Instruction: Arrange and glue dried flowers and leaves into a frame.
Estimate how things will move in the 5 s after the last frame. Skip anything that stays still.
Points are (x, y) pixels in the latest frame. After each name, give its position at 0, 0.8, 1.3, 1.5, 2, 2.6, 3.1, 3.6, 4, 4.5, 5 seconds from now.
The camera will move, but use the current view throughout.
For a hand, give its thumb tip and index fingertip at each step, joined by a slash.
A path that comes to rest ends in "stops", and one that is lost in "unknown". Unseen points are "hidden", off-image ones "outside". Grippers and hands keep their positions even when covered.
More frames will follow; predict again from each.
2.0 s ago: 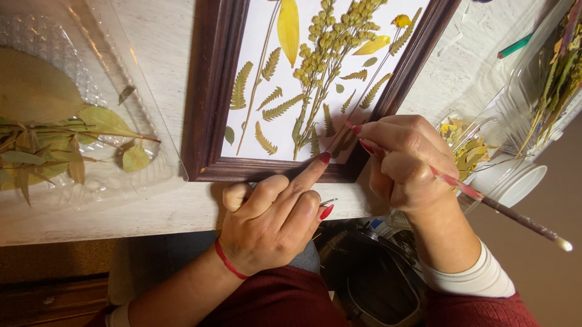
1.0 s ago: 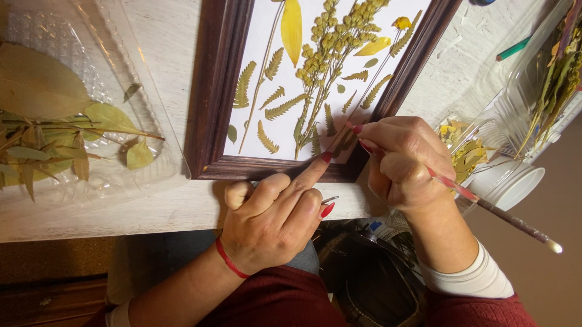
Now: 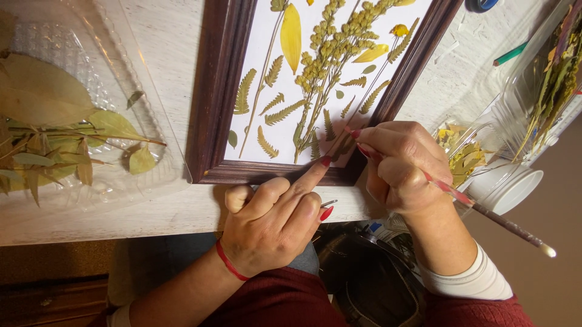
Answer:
pink twisted-handle paintbrush: (443, 185) (499, 192) (469, 162) (455, 173) (437, 181) (440, 173) (434, 198) (397, 216) (414, 213) (402, 219) (406, 218)
right hand: (372, 133)/(385, 149) (449, 169)/(484, 155) (440, 156)/(440, 144) (422, 162)/(422, 149) (395, 160)/(397, 156) (395, 154)/(401, 150) (404, 160)/(398, 162) (353, 171)/(370, 160) (375, 163)/(389, 158) (353, 178)/(372, 168) (362, 170)/(375, 166)

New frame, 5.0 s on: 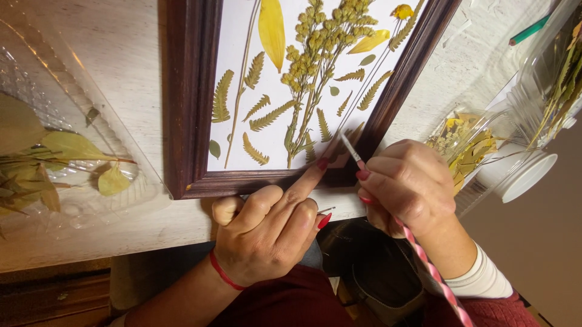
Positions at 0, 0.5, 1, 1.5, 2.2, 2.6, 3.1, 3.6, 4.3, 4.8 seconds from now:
pink twisted-handle paintbrush: (406, 232) (443, 203) (447, 190) (459, 187) (467, 148) (464, 140) (467, 140) (468, 143) (483, 169) (387, 186)
left hand: (314, 203)/(296, 219) (312, 204)/(294, 223) (312, 201)/(295, 223) (316, 198)/(299, 219) (315, 198)/(301, 216) (316, 197)/(301, 213) (319, 199)/(303, 217) (317, 198)/(302, 220) (319, 199)/(305, 218) (323, 207)/(309, 217)
right hand: (357, 176)/(371, 174) (402, 170)/(413, 171) (403, 164)/(418, 155) (419, 157)/(430, 157) (436, 132)/(445, 123) (437, 129)/(447, 120) (434, 129)/(440, 124) (428, 133)/(434, 128) (465, 149)/(466, 148) (335, 230)/(369, 183)

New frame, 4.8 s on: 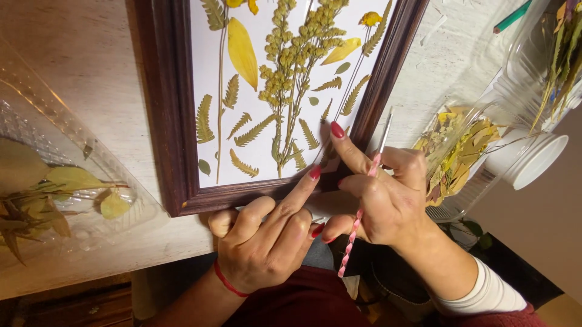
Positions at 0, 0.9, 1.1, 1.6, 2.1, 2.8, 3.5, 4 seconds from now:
pink twisted-handle paintbrush: (367, 184) (364, 182) (364, 183) (364, 183) (365, 188) (366, 189) (393, 189) (451, 178)
left hand: (307, 210)/(294, 221) (313, 220)/(295, 225) (308, 216)/(296, 225) (315, 216)/(300, 223) (319, 220)/(303, 226) (320, 219)/(302, 228) (318, 218)/(302, 229) (325, 226)/(305, 232)
right hand: (319, 231)/(352, 183) (322, 232)/(355, 186) (321, 232)/(355, 186) (320, 231)/(357, 190) (326, 235)/(360, 192) (329, 240)/(360, 193) (360, 230)/(364, 177) (391, 164)/(426, 200)

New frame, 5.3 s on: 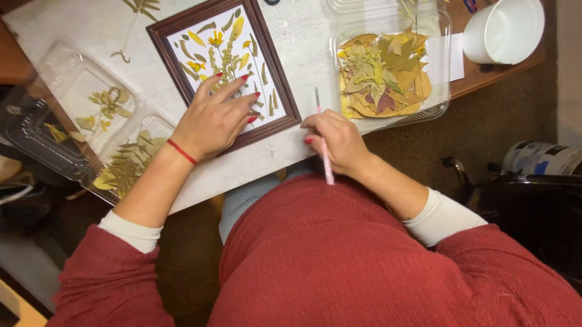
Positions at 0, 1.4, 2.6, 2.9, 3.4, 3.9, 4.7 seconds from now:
pink twisted-handle paintbrush: (323, 138) (304, 68) (312, 73) (312, 86) (533, 60) (486, 32) (381, 9)
curved metal tweezers with dark handle: hidden hidden hidden hidden hidden (255, 125) (275, 129)
left hand: (250, 117)/(253, 97) (266, 110)/(256, 103) (265, 109)/(256, 101) (262, 105)/(255, 97) (263, 118)/(259, 112) (252, 116)/(250, 115) (273, 128)/(263, 123)
right hand: (302, 142)/(308, 131) (294, 77)/(296, 83) (304, 82)/(304, 88) (312, 94)/(314, 93) (531, 46)/(533, 45) (488, 43)/(487, 30) (278, 133)/(284, 114)

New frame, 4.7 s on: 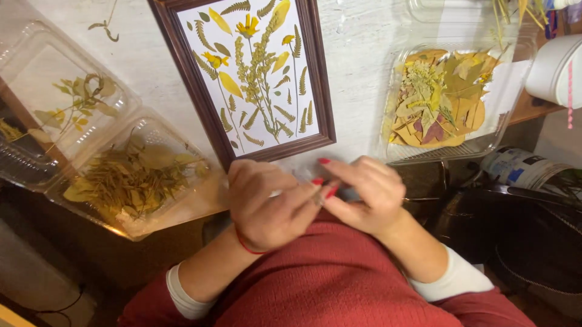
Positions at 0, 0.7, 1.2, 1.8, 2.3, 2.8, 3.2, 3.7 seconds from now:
curved metal tweezers with dark handle: (320, 188) (357, 104) (343, 99) (332, 96) stops
left hand: (320, 189)/(311, 186) (306, 147)/(280, 108) (314, 161)/(288, 107) (310, 159)/(287, 107) (308, 158)/(286, 106) (308, 158)/(285, 108) (307, 160)/(285, 114) (304, 180)/(288, 134)
right hand: (319, 186)/(332, 162) (360, 101)/(349, 103) (332, 98)/(347, 91) (320, 96)/(334, 92) (321, 97)/(334, 95) (320, 97)/(332, 95) (318, 95)/(330, 94) (319, 94)/(330, 89)

